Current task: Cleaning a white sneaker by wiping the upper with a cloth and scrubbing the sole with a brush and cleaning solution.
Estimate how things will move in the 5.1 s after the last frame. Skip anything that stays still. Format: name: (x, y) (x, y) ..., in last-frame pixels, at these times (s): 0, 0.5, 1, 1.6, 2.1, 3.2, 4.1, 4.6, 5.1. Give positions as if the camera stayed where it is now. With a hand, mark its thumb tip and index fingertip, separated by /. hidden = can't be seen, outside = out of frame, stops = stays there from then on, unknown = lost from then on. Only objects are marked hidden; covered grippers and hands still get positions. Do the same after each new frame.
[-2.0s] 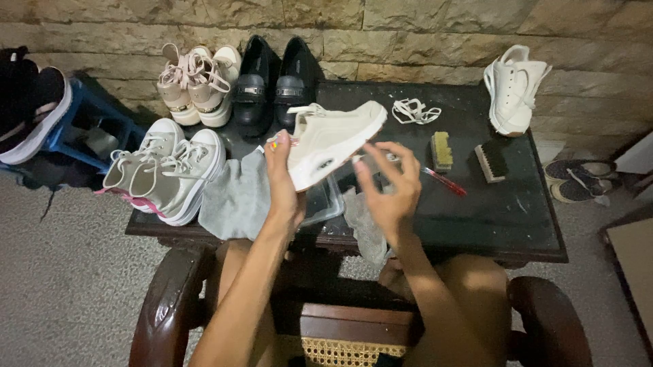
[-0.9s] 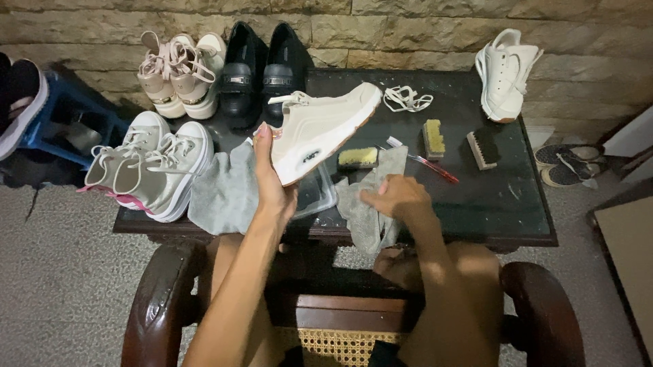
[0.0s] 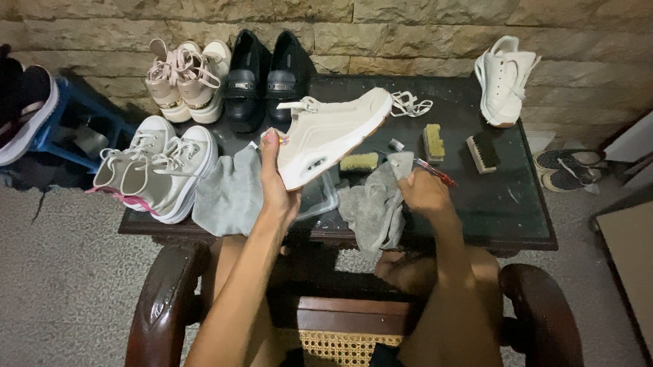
cream sneaker without laces: (329, 135) (335, 146) (343, 153) (357, 142) (345, 145) (332, 130) (339, 135) stops
darker gray wiping cloth: (373, 204) (396, 192) (442, 141) (436, 148) (428, 153) (376, 176) (382, 180) (363, 173) (357, 178)
left hand: (268, 129)/(287, 136) (267, 127)/(286, 127) (276, 132)/(293, 133) (298, 143)/(306, 144) (277, 133)/(288, 130) (273, 134)/(279, 135) (286, 139)/(286, 140) (293, 144)/(292, 143) (293, 144)/(294, 142)
right hand: (404, 180)/(409, 186) (427, 155)/(424, 144) (455, 132)/(436, 118) (421, 170)/(433, 155) (421, 169)/(430, 156) (416, 178)/(405, 160) (344, 182)/(355, 155) (348, 177)/(364, 156) (341, 164)/(358, 152)

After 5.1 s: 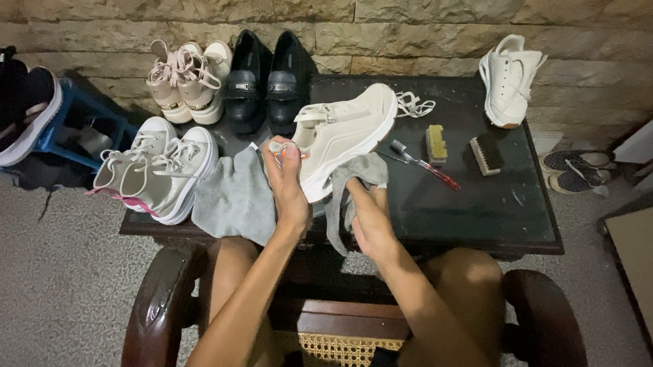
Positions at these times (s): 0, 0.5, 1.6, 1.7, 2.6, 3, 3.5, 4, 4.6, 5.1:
darker gray wiping cloth: (353, 181) (352, 184) (361, 179) (362, 179) (345, 195) (353, 193) (384, 182) (364, 176) (369, 178) (345, 183)
right hand: (338, 167)/(357, 155) (327, 176)/(345, 153) (342, 170)/(359, 154) (338, 167)/(357, 150) (312, 171)/(341, 184) (348, 165)/(358, 154) (403, 147)/(404, 148) (364, 180)/(358, 176) (360, 194)/(351, 172) (307, 207)/(306, 191)

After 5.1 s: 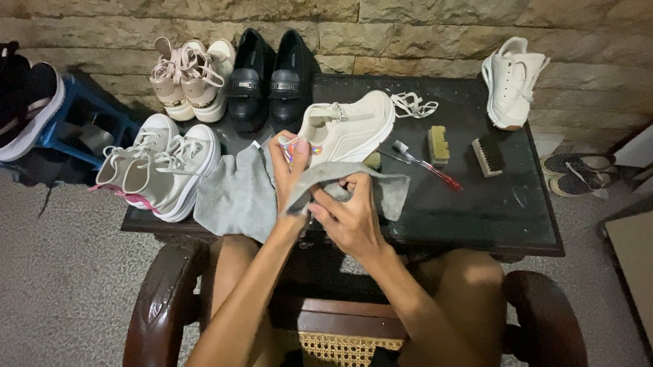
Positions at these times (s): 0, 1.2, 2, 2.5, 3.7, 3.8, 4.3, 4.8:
cream sneaker without laces: (345, 134) (336, 135) (332, 135) (341, 134) (349, 134) (351, 134) (340, 135) (337, 148)
darker gray wiping cloth: (349, 181) (358, 177) (352, 179) (351, 183) (345, 182) (354, 179) (355, 180) (376, 188)
left hand: (302, 140)/(298, 138) (283, 139)/(283, 136) (271, 133)/(281, 139) (283, 139)/(289, 139) (293, 140)/(295, 138) (305, 142)/(301, 139) (283, 139)/(287, 136) (272, 136)/(285, 135)
right hand: (310, 204)/(309, 189) (377, 165)/(371, 179) (364, 170)/(356, 185) (367, 170)/(355, 178) (355, 178)/(335, 186) (341, 185)/(316, 193) (378, 161)/(362, 166) (424, 145)/(410, 154)

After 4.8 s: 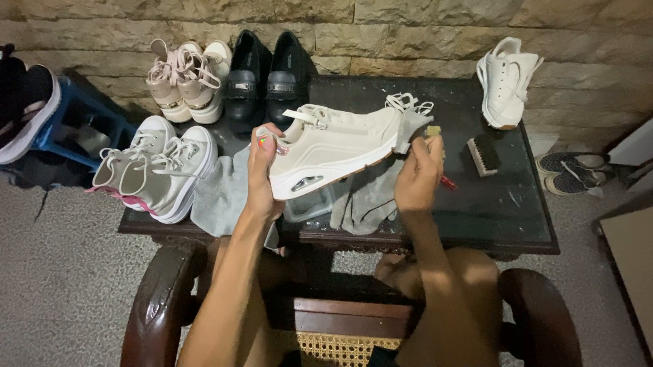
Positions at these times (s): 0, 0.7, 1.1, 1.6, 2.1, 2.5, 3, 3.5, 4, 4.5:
cream sneaker without laces: (333, 149) (335, 147) (329, 141) (333, 156) (330, 153) (333, 157) (323, 158) (331, 166) stops
darker gray wiping cloth: (372, 189) (374, 189) (378, 183) (397, 174) (403, 180) (395, 184) (365, 212) (373, 213) stops
left hand: (268, 137)/(281, 136) (267, 138)/(281, 137) (256, 131)/(278, 128) (259, 141)/(280, 138) (248, 138)/(272, 135) (254, 141)/(276, 138) (234, 138)/(267, 127) (238, 147)/(270, 136) (241, 144)/(277, 132) (239, 140)/(277, 131)
right hand: (419, 145)/(405, 154) (417, 149)/(401, 142) (404, 154)/(391, 152) (406, 158)/(408, 155) (412, 166)/(416, 170) (412, 164)/(436, 157) (391, 199)/(397, 206) (400, 169)/(398, 129) (411, 168)/(413, 133) (410, 177)/(412, 128)

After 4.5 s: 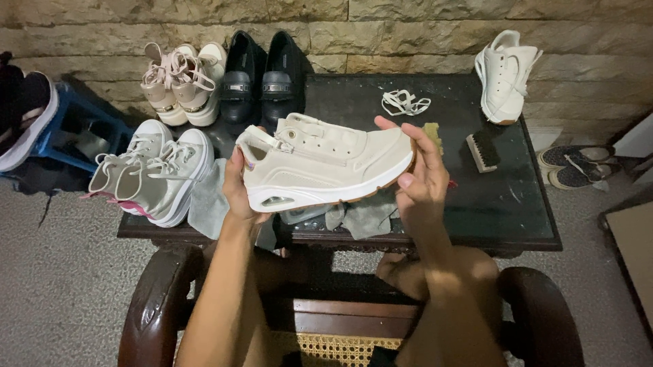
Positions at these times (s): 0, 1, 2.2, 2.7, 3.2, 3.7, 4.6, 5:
cream sneaker without laces: (326, 165) (320, 157) (299, 129) (288, 118) (288, 119) (287, 119) (289, 120) (297, 136)
darker gray wiping cloth: (365, 216) (365, 216) (359, 195) (351, 192) (369, 186) (357, 228) (350, 206) (357, 190)
left hand: (231, 143)/(270, 132) (228, 140)/(266, 130) (218, 128)/(241, 124) (206, 125)/(228, 118) (207, 128)/(231, 120) (209, 127)/(232, 120) (206, 126)/(233, 118) (208, 128)/(238, 120)
right hand: (404, 177)/(405, 126) (417, 153)/(414, 113) (372, 160)/(365, 165) (383, 164)/(386, 150) (419, 144)/(410, 135) (325, 190)/(315, 188) (340, 178)/(340, 156) (376, 155)/(398, 127)

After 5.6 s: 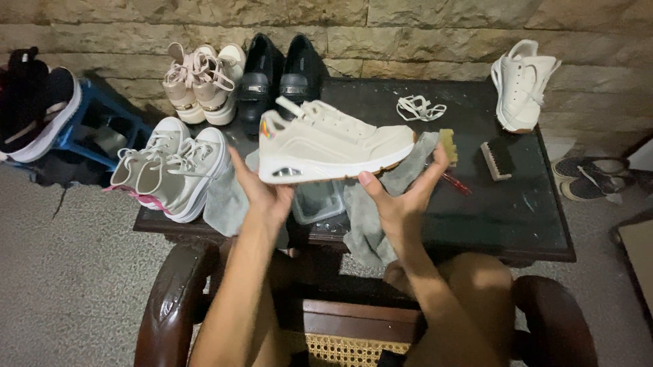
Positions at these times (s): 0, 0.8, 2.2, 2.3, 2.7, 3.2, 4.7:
cream sneaker without laces: (332, 146) (306, 139) (290, 139) (290, 140) (292, 138) (288, 138) (294, 140)
darker gray wiping cloth: (375, 209) (357, 213) (355, 219) (358, 220) (362, 218) (358, 217) (354, 217)
left hand: (231, 146)/(278, 136) (299, 145)/(312, 133) (304, 141)/(287, 129) (305, 142)/(287, 131) (308, 139)/(289, 132) (300, 140)/(287, 132) (305, 140)/(292, 137)
right hand: (360, 177)/(437, 140) (378, 177)/(385, 170) (376, 185)/(357, 175) (379, 185)/(367, 173) (390, 176)/(373, 166) (382, 181)/(362, 173) (376, 184)/(352, 179)

